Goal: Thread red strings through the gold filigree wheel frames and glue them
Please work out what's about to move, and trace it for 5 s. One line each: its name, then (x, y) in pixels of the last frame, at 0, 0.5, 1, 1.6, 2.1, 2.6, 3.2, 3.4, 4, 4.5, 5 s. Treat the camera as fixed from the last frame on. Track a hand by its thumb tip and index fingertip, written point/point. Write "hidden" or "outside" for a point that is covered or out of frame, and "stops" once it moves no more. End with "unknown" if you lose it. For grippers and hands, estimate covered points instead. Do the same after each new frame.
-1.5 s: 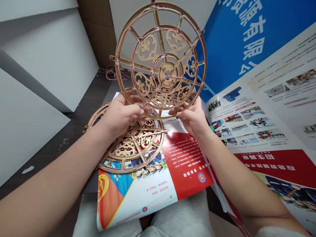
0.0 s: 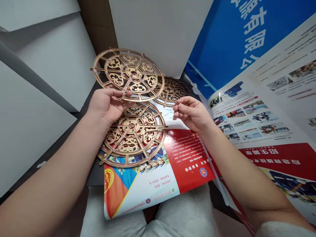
gold filigree wheel frame: (128, 74) (139, 93) (135, 96) stops
thin wooden stick: (156, 128) (156, 128) (156, 128) hidden hidden (116, 77) (148, 97) (154, 101) (168, 101) stops
left hand: (124, 95)/(117, 89) (124, 102)/(122, 95) (112, 112)/(102, 106) (159, 130)/(155, 130) (147, 109)/(144, 112) (123, 83)/(121, 85) (156, 106)/(153, 104) (160, 113)/(160, 108) (162, 119)/(163, 111) (157, 114)/(161, 109) (158, 113)/(158, 110)
right hand: (178, 106)/(178, 102) (199, 93)/(200, 90) (210, 72)/(216, 69) unknown

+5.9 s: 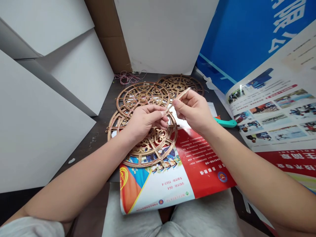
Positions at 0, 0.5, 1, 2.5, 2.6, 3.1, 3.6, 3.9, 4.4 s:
right hand: (174, 100)/(180, 103) (171, 101)/(180, 104) (171, 101)/(179, 104) (167, 101)/(178, 106) (167, 101)/(178, 107) (165, 102)/(178, 108) (173, 96)/(183, 104) (173, 96)/(185, 103) (174, 95)/(187, 103)

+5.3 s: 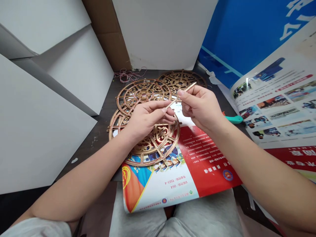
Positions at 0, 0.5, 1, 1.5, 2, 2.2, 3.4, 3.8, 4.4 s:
left hand: (170, 110)/(173, 103) (170, 111)/(171, 106) (169, 110)/(169, 108) (171, 109)/(168, 110) (171, 108)/(167, 112) (173, 107)/(168, 112) (170, 112)/(171, 110) (170, 110)/(169, 112) (171, 112)/(173, 109)
right hand: (176, 91)/(190, 98) (174, 92)/(186, 99) (171, 93)/(184, 101) (168, 96)/(181, 103) (168, 98)/(179, 105) (168, 98)/(180, 104) (171, 95)/(184, 102) (171, 96)/(182, 104) (174, 94)/(187, 101)

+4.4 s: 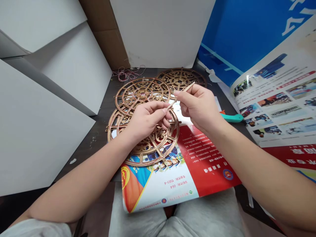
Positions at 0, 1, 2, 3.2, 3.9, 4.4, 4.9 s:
thin wooden stick: (180, 95) (181, 96) (182, 95) (181, 95) (180, 96) (178, 97) (193, 84)
left hand: (170, 111)/(172, 108) (173, 108)/(171, 112) (170, 112)/(175, 105) (170, 111)/(172, 108) (171, 107)/(170, 109) (171, 105)/(169, 109) (168, 103)/(164, 107)
right hand: (173, 93)/(186, 100) (170, 96)/(183, 101) (174, 91)/(190, 95) (174, 93)/(187, 96) (172, 95)/(183, 100) (168, 96)/(181, 101) (193, 75)/(201, 85)

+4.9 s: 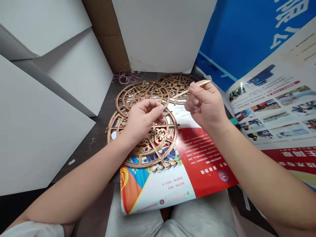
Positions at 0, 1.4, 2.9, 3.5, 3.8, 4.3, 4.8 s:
thin wooden stick: (191, 90) (189, 91) (192, 94) (190, 96) stops
left hand: (168, 107)/(163, 110) (181, 103)/(177, 103) (175, 107)/(176, 105) (176, 107)/(174, 107) (178, 104)/(175, 106) (174, 108)/(177, 104) (177, 108)/(175, 108)
right hand: (191, 82)/(198, 91) (185, 90)/(190, 93) (190, 95)/(190, 96) (185, 98)/(188, 97) (185, 96)/(188, 96) (190, 95)/(191, 95) (187, 98)/(188, 98)

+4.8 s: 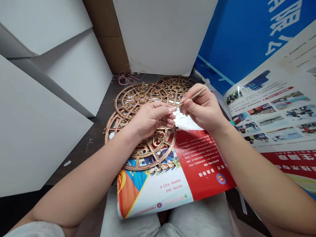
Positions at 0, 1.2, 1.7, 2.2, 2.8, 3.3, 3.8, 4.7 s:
right hand: (186, 101)/(187, 101) (187, 95)/(189, 97) (182, 97)/(186, 100) (179, 99)/(184, 101) (181, 95)/(187, 98) (177, 96)/(183, 101) stops

